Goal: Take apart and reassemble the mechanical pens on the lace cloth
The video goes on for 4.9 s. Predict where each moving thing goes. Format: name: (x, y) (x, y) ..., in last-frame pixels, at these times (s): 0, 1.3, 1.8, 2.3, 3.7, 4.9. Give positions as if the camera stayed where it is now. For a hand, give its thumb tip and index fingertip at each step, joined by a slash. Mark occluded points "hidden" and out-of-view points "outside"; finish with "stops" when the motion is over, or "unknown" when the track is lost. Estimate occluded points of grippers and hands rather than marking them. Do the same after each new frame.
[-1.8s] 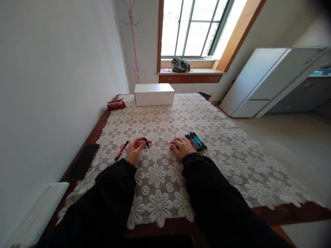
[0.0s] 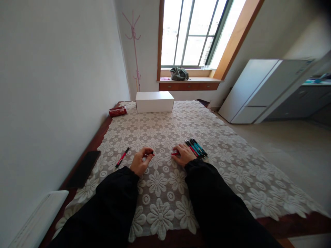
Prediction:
red mechanical pen: (175, 154) (167, 157) (164, 159) (163, 160) (166, 156) (165, 157)
left hand: (153, 155)/(153, 152) (156, 162)/(155, 159) (158, 161)/(157, 160) (158, 161)/(157, 159) (155, 157)/(158, 159) (155, 159)/(159, 157)
right hand: (173, 156)/(174, 151) (163, 158)/(163, 159) (160, 164)/(158, 160) (161, 164)/(157, 158) (164, 158)/(161, 155) (163, 159)/(162, 158)

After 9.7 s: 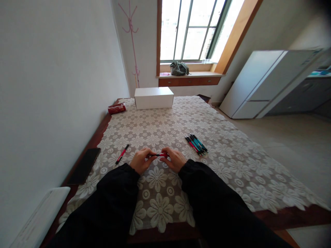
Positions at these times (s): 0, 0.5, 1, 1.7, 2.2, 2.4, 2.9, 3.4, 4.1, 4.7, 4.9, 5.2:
red mechanical pen: (163, 155) (163, 156) (162, 155) (162, 156) (162, 156) (162, 154) (163, 154) (163, 149) (175, 152) (176, 158) (176, 157) (177, 142)
black pen grip section: (156, 155) (156, 155) (157, 156) (157, 155) (157, 156) (156, 154) (157, 154) (155, 150) (174, 161) (176, 167) (176, 166) hidden
left hand: (156, 158)/(155, 157) (156, 158)/(155, 157) (156, 158)/(155, 157) (157, 159)/(155, 158) (157, 159)/(155, 159) (156, 157)/(155, 153) (154, 154)/(153, 159) (152, 151)/(151, 153) (157, 158)/(155, 161) stops
right hand: (162, 158)/(161, 155) (162, 157)/(162, 157) (162, 157)/(162, 157) (162, 157)/(163, 158) (162, 157)/(162, 159) (163, 156)/(162, 156) (162, 156)/(163, 156) (167, 150)/(168, 147) (177, 141)/(178, 138) (174, 146)/(176, 143) (174, 144)/(177, 142) (176, 143)/(175, 138)

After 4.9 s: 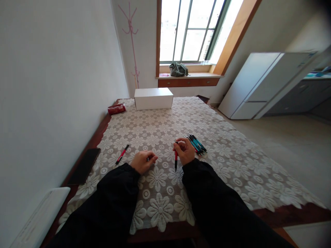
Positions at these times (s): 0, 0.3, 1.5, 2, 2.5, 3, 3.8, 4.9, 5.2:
red mechanical pen: (176, 156) (177, 142) (181, 143) (188, 143) hidden hidden hidden (193, 145) (193, 145)
red mechanical pen: (122, 154) (122, 154) (122, 154) (122, 154) (127, 148) (134, 145) (137, 147) (157, 150) (157, 152)
left hand: (157, 158)/(155, 162) (157, 158)/(155, 162) (157, 158)/(155, 162) (152, 154)/(152, 153) (130, 149)/(129, 146) (135, 145)/(137, 140) (140, 141)/(139, 137) (152, 154)/(148, 152) (152, 154)/(151, 151)
right hand: (174, 144)/(177, 142) (176, 143)/(175, 138) (179, 148)/(182, 151) (188, 148)/(191, 150) (178, 148)/(182, 152) (185, 145)/(189, 136) (176, 145)/(174, 143) (166, 150)/(164, 153) (166, 151)/(170, 160)

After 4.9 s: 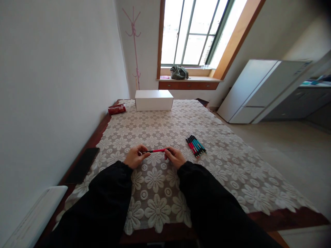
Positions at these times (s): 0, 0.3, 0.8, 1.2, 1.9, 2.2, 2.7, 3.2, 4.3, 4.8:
right hand: (165, 151)/(163, 154) (165, 152)/(169, 161) (164, 151)/(168, 160) (163, 153)/(166, 160) (164, 155)/(160, 150) (167, 156)/(158, 153) (165, 158)/(158, 157) (167, 159)/(159, 156) (167, 155)/(160, 153) (165, 158)/(158, 155)

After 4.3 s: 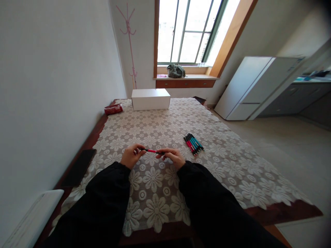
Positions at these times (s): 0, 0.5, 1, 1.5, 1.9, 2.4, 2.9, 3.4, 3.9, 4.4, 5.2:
red mechanical pen: (152, 151) (151, 153) (151, 153) (154, 150) (154, 156) stops
left hand: (146, 152)/(144, 150) (144, 152)/(142, 151) (144, 151)/(142, 150) (147, 154)/(145, 150) (149, 159)/(148, 156) (150, 160)/(149, 158) (150, 159)/(149, 161) (150, 159)/(146, 164) stops
right hand: (164, 155)/(157, 153) (163, 157)/(156, 155) (162, 158)/(156, 154) (162, 153)/(160, 151) (159, 159)/(158, 158) (159, 160)/(159, 161) (158, 161)/(162, 164) (158, 161)/(159, 161) stops

